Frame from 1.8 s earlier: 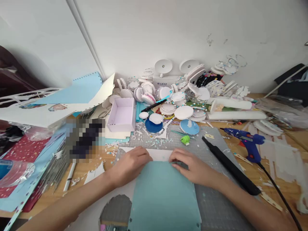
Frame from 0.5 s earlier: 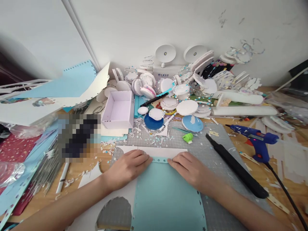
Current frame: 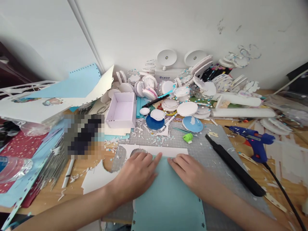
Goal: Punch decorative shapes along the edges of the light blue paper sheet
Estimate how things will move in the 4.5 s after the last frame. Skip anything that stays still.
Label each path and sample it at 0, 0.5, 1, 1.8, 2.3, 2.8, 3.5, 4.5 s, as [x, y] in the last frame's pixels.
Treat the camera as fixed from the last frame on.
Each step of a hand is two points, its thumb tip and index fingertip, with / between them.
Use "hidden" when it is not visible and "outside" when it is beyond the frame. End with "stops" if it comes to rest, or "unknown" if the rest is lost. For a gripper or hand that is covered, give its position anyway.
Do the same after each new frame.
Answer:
light teal paper sheet with star-punched edges: [168, 198] [168, 200] [169, 200] [147, 203] [149, 195] [142, 189] [137, 190] [139, 189]
long black-handled knife: [234, 166] [234, 166] [234, 166] [227, 160] [193, 177] [202, 170] [205, 197] [195, 172]
left hand: [155, 171]/[160, 155] [160, 177]/[160, 155] [153, 178]/[152, 159] outside/[158, 210] [144, 228]/[167, 222] outside/[158, 207] [161, 198]/[170, 170] [161, 199]/[169, 169]
right hand: [177, 167]/[169, 162] [185, 180]/[175, 166] [195, 183]/[186, 167] [223, 159]/[226, 152] [194, 180]/[184, 162] [201, 175]/[192, 159] [232, 220]/[197, 191] [202, 180]/[181, 166]

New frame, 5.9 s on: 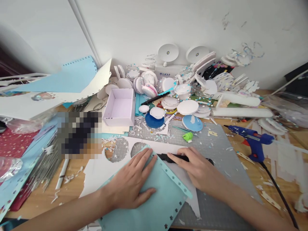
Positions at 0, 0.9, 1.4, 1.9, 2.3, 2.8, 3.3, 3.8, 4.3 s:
light teal paper sheet with star-punched edges: [142, 192] [140, 203] [148, 192] [151, 199] [152, 204] [157, 188] [156, 173] [155, 178] [154, 179]
long black-handled knife: [180, 158] [211, 148] [218, 151] stops
small green craft punch: [188, 137] [188, 137] [188, 137] [188, 137] [188, 137] [187, 135] [166, 137] [165, 140] [161, 144]
narrow punched teal paper strip: [175, 179] [173, 180] [149, 147] hidden hidden hidden hidden hidden hidden
left hand: [153, 190]/[158, 159] [157, 165]/[160, 159] [122, 147]/[122, 151] [90, 205]/[99, 182] [142, 169]/[141, 164] [156, 151]/[148, 158] [151, 146]/[149, 156] [152, 149]/[152, 157] [151, 149]/[154, 154]
right hand: [186, 163]/[167, 155] [216, 154]/[212, 144] [187, 178]/[183, 169] [189, 185]/[189, 190] [190, 187]/[192, 195] [185, 139]/[185, 135] [163, 147]/[161, 135] [165, 148]/[163, 143] [160, 153]/[155, 141]

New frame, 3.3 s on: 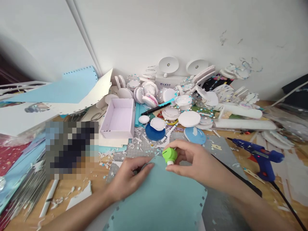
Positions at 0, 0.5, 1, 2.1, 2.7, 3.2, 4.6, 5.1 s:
light teal paper sheet with star-punched edges: [159, 199] [159, 205] [157, 207] [150, 217] [149, 206] [145, 213] [142, 206] [141, 206]
small green craft punch: [169, 155] [168, 158] [164, 162] [158, 173] [163, 163] [158, 172] [164, 164] [165, 163]
left hand: [153, 165]/[151, 175] [154, 168]/[154, 177] [153, 168]/[156, 173] [161, 186]/[158, 169] [151, 166]/[144, 178] [160, 186]/[161, 168] [150, 168]/[151, 173] [148, 167]/[152, 170]
right hand: [167, 168]/[164, 153] [169, 167]/[166, 161] [163, 174]/[158, 158] [163, 176]/[156, 176] [163, 168]/[161, 163] [164, 175]/[155, 175] [165, 170]/[163, 166] [166, 169]/[163, 165]

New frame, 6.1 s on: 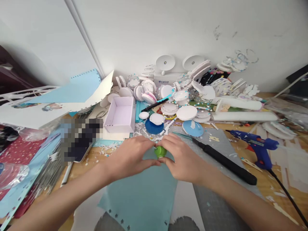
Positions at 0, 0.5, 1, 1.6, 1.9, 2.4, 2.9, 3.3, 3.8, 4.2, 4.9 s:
light teal paper sheet with star-punched edges: [142, 191] [138, 192] [135, 191] [136, 192] [138, 191] [135, 191] [134, 191] [133, 191] [132, 191] [130, 190] [126, 189]
left hand: [158, 162]/[155, 151] [147, 152]/[153, 155] [145, 151]/[148, 154] [164, 164]/[155, 150] [165, 163]/[154, 152] [143, 150]/[143, 159] [144, 149]/[139, 157] [157, 161]/[153, 150] [162, 161]/[153, 154] [139, 154]/[143, 160] [144, 153]/[140, 158]
right hand: [163, 156]/[158, 153] [159, 159]/[155, 151] [161, 159]/[158, 151] [164, 156]/[163, 159] [167, 157]/[163, 160] [159, 160]/[157, 157] [161, 160]/[158, 153] [162, 156]/[161, 157] [164, 158]/[161, 160] [159, 161]/[158, 158] [161, 158]/[159, 156]

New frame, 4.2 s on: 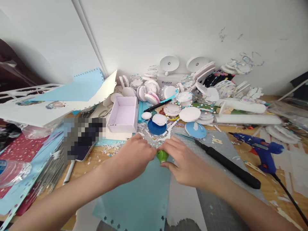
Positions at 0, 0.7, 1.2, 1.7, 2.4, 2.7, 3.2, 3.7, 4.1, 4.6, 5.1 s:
light teal paper sheet with star-punched edges: [134, 190] [130, 189] [131, 189] [130, 191] [128, 187] [132, 190] [130, 195] [128, 200] [128, 200] [133, 199] [138, 193]
small green craft punch: [162, 155] [165, 154] [165, 156] [164, 154] [165, 154] [165, 155] [161, 154] [165, 140] [171, 136] [174, 137] [171, 138]
left hand: [142, 154]/[146, 161] [148, 154]/[144, 158] [167, 165]/[157, 154] [147, 152]/[144, 159] [161, 164]/[154, 152] [166, 165]/[156, 155] [150, 158]/[148, 159] [146, 167]/[142, 168] [145, 166]/[141, 169] [146, 164]/[139, 168] [142, 158]/[136, 164]
right hand: [163, 162]/[162, 159] [165, 159]/[163, 157] [171, 159]/[167, 162] [165, 160]/[162, 156] [169, 158]/[166, 159] [171, 159]/[167, 161] [163, 161]/[160, 158] [165, 139]/[161, 141] [173, 132]/[166, 136] [179, 136]/[171, 136] [176, 137]/[168, 136]

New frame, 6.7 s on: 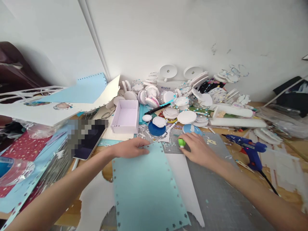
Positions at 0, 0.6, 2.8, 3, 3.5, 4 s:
light teal paper sheet with star-punched edges: [147, 188] [152, 199] hidden hidden hidden hidden
small green craft punch: [181, 142] [183, 147] [175, 157] [174, 157] [173, 158] [189, 147]
sky blue paper sheet with punched edge: [80, 91] [80, 91] [85, 87] [84, 83] [86, 97] [90, 120]
left hand: [152, 152]/[151, 158] [159, 164]/[161, 169] [98, 100]/[92, 93] [93, 96]/[89, 95] unknown
right hand: [182, 146]/[179, 143] [180, 151]/[179, 145] [175, 164]/[171, 156] [175, 164]/[171, 156] [174, 164]/[170, 157] [185, 153]/[179, 146]

